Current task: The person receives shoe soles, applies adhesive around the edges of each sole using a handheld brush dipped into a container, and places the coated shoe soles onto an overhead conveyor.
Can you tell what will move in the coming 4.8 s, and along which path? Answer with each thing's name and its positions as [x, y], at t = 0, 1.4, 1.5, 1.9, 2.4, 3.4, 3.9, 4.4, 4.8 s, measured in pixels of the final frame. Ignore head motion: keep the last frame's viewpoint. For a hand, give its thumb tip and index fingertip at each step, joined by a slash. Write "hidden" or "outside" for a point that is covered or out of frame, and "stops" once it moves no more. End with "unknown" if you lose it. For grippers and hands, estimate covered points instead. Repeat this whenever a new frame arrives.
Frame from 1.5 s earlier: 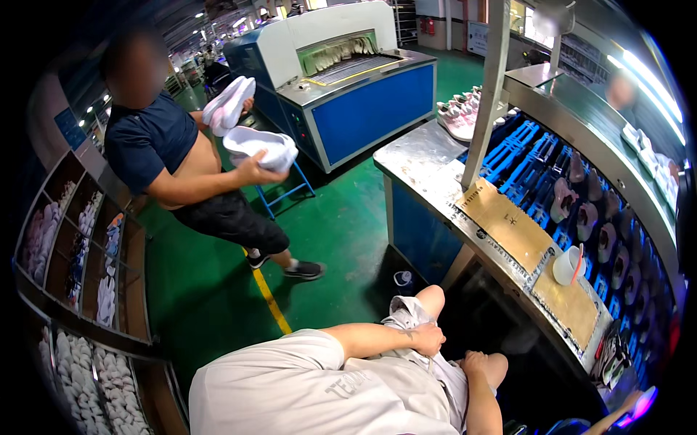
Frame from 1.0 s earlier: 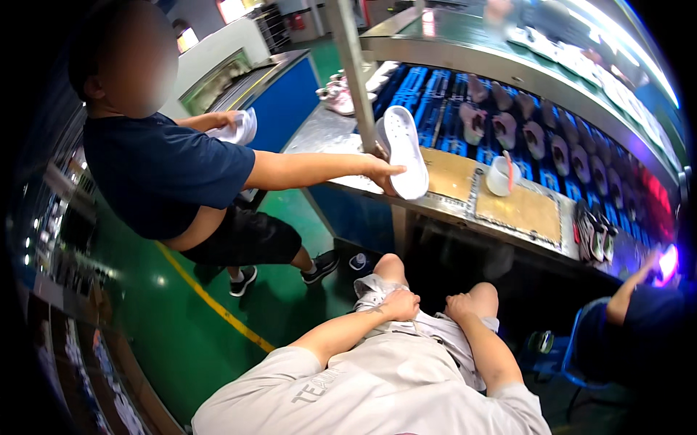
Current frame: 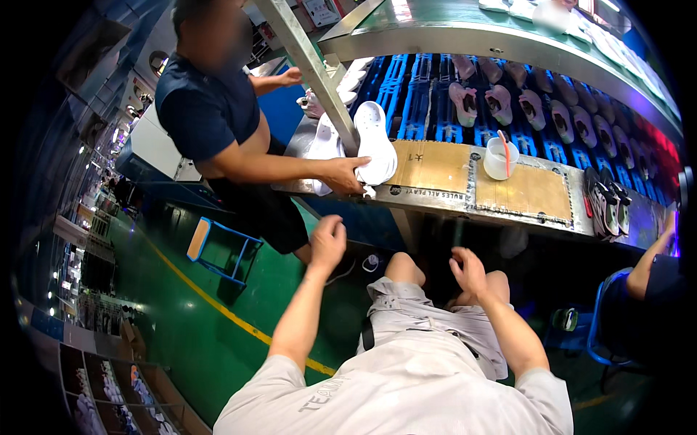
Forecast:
orange-handled glue brush: [505, 154] [505, 154] [505, 154] [505, 154] [505, 154] [497, 156] [504, 155] [523, 120] [490, 91]
white shoe sole: [325, 147] [333, 165] [340, 173] [384, 150] [381, 141] [388, 111] [425, 73] [420, 68] [436, 48]
white shoe sole: [374, 142] [363, 161] [368, 168] [427, 138] [427, 108] [456, 8] stops
white shoe sole: hidden [361, 211] [370, 221] [392, 213] [374, 200] [371, 148] [369, 115] stops
left hand: [340, 225]/[340, 220] [346, 180]/[347, 171] [355, 190]/[353, 180] [385, 176]/[381, 168] [365, 163]/[359, 159] [364, 143]/[381, 144] [385, 115]/[424, 125] [375, 102]/[428, 116] [401, 96]/[455, 114]
right hand: [452, 262]/[454, 251] [389, 176]/[392, 160] [394, 185]/[398, 167] [428, 181]/[434, 166] [414, 173]/[433, 160] [497, 172]/[495, 166] [507, 151]/[508, 156] [529, 117]/[523, 121] [501, 85]/[493, 91]

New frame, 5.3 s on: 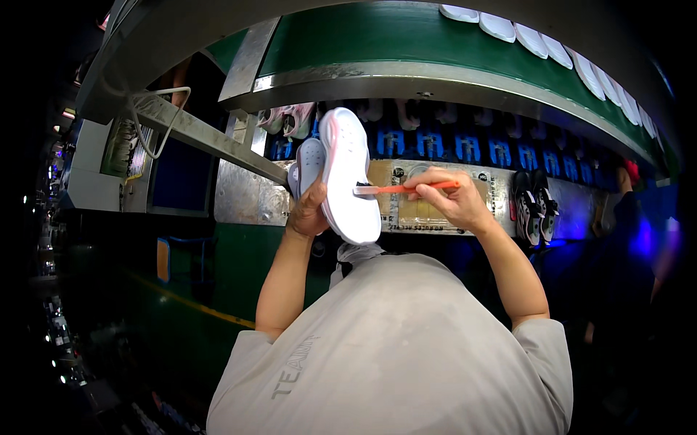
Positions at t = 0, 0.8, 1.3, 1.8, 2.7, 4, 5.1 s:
orange-handled glue brush: [403, 188] [398, 178] [491, 167] [454, 187] [436, 186] [399, 189] [395, 197]
white shoe sole: [348, 176] [337, 148] [375, 134] hidden hidden hidden hidden
white shoe sole: [393, 166] [393, 166] [393, 166] [393, 166] [378, 180] [369, 180] [293, 160]
left hand: [321, 188]/[351, 161] [348, 191]/[324, 136] [330, 117]/[388, 117] [340, 154]/[326, 142] [351, 189]/[383, 202] [373, 211]/[386, 201] [327, 204]/[354, 162]
right hand: [419, 186]/[411, 183] [413, 168]/[393, 179] [509, 176]/[494, 165] [459, 186]/[451, 183] [436, 185]/[436, 184] [401, 188]/[403, 188] [408, 201]/[402, 199]

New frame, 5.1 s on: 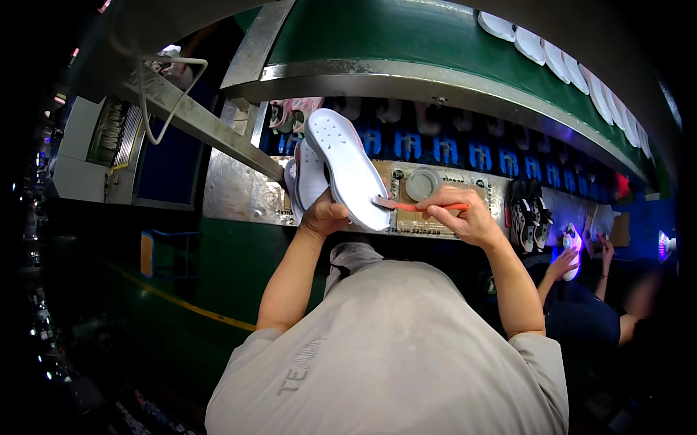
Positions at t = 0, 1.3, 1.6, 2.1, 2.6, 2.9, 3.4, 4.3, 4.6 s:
orange-handled glue brush: [417, 207] [421, 203] [409, 230] [417, 180] [490, 186] [481, 193] [446, 187] [450, 187] [458, 172]
white shoe sole: [348, 170] [378, 202] [360, 200] [362, 206] [420, 172] hidden hidden hidden hidden
left hand: [345, 211]/[370, 164] [389, 203]/[375, 149] [375, 190]/[362, 158] [380, 198]/[369, 174] [328, 176]/[388, 174] [309, 4]/outside [309, 180]/[296, 177] [287, 179]/[281, 170] [297, 203]/[304, 179]
right hand: [430, 211]/[423, 208] [434, 207]/[421, 205] [424, 225]/[406, 227] [438, 164]/[409, 178] [503, 191]/[490, 184] [493, 197]/[483, 192] [449, 189]/[447, 187] [453, 187]/[449, 185] [464, 173]/[458, 171]

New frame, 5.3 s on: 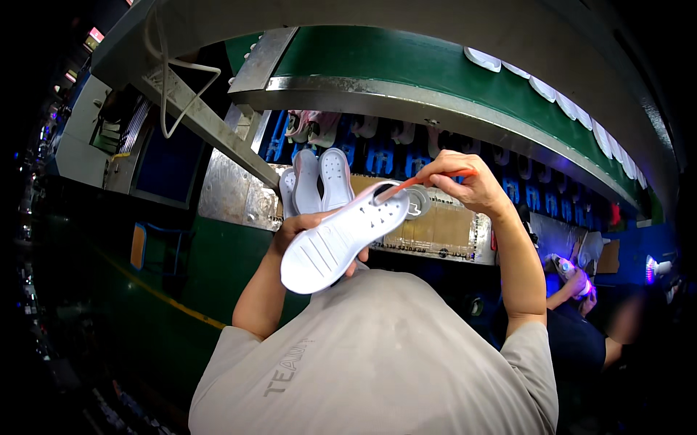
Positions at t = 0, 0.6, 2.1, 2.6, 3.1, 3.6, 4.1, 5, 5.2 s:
orange-handled glue brush: [417, 179] [406, 223] [452, 213] [423, 209] [428, 206] [403, 204] [403, 210] [421, 197] [446, 186]
white shoe sole: [343, 236] [337, 166] hidden hidden hidden hidden hidden hidden hidden
white shoe sole: [335, 179] [335, 179] [335, 179] [336, 191] [343, 188] [339, 176] [344, 198] [358, 195] [354, 181]
left hand: [314, 219]/[372, 221] [302, 186]/[329, 139] [325, 53]/[329, 50] [328, 209]/[318, 206] [326, 194]/[353, 190] [331, 196]/[354, 176] [370, 210]/[360, 161] [358, 198]/[350, 161] [344, 209]/[351, 177]
right hand: [432, 182]/[423, 177] [415, 229]/[410, 221] [462, 215]/[452, 210] [425, 209]/[425, 209] [430, 206]/[426, 205] [410, 207]/[405, 201] [414, 208]/[402, 210] [441, 187]/[417, 193] [465, 188]/[445, 185]

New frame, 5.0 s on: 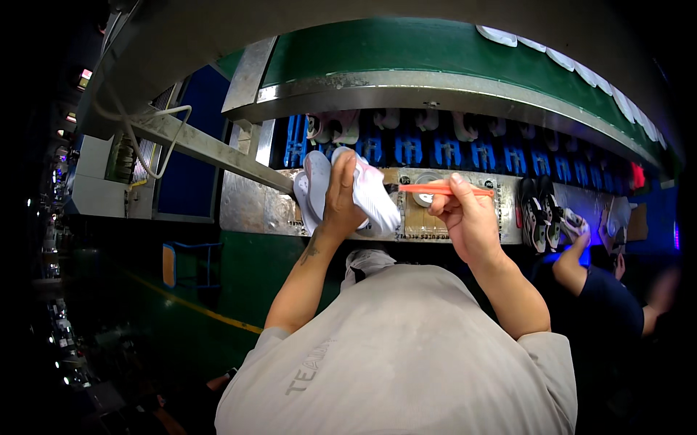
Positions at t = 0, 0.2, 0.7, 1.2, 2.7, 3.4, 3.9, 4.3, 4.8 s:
orange-handled glue brush: [438, 189] [465, 172] [484, 189] [445, 194] [430, 201] [432, 214] [408, 224] [444, 166] [458, 189]
white shoe sole: [370, 196] [363, 182] hidden hidden hidden hidden hidden hidden hidden
white shoe sole: [341, 154] [341, 154] [341, 154] [349, 189] [345, 169] [371, 197] [357, 192] [361, 169] hidden
left hand: [374, 195]/[357, 159] [359, 211]/[363, 174] [320, 27]/[355, 16] [352, 194]/[341, 191] [350, 204]/[354, 164] [395, 204]/[387, 161] [386, 196]/[369, 158] [369, 205]/[365, 167] [329, 43]/[340, 38]
right hand: [458, 176]/[433, 185] [486, 172]/[463, 171] [499, 191]/[484, 187] [451, 193]/[449, 191] [436, 207]/[428, 203] [443, 210]/[426, 213] [416, 212]/[394, 224] [467, 167]/[443, 165] [472, 188]/[458, 185]

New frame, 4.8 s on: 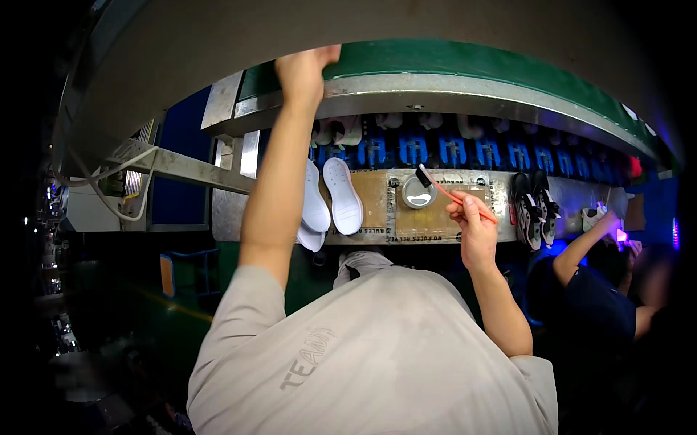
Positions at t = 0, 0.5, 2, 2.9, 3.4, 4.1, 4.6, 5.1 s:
orange-handled glue brush: [453, 197] [435, 192] [404, 173] [392, 232] [404, 188] [443, 198] [432, 193] [426, 195]
white shoe sole: [314, 197] [311, 194] [325, 228] [308, 169] [333, 181] hidden hidden hidden
left hand: [307, 46]/[321, 39] [308, 200]/[300, 198] [291, 215]/[344, 214] [316, 223]/[297, 155] [315, 209]/[328, 168] [312, 119]/[318, 118] [352, 208]/[335, 201] [329, 206]/[354, 195]
right hand: [468, 196]/[453, 192] [436, 191]/[435, 190] [412, 173]/[402, 171] [397, 224]/[383, 234] [426, 178]/[401, 182] [446, 196]/[438, 194] [428, 192]/[429, 192] [428, 196]/[425, 194]

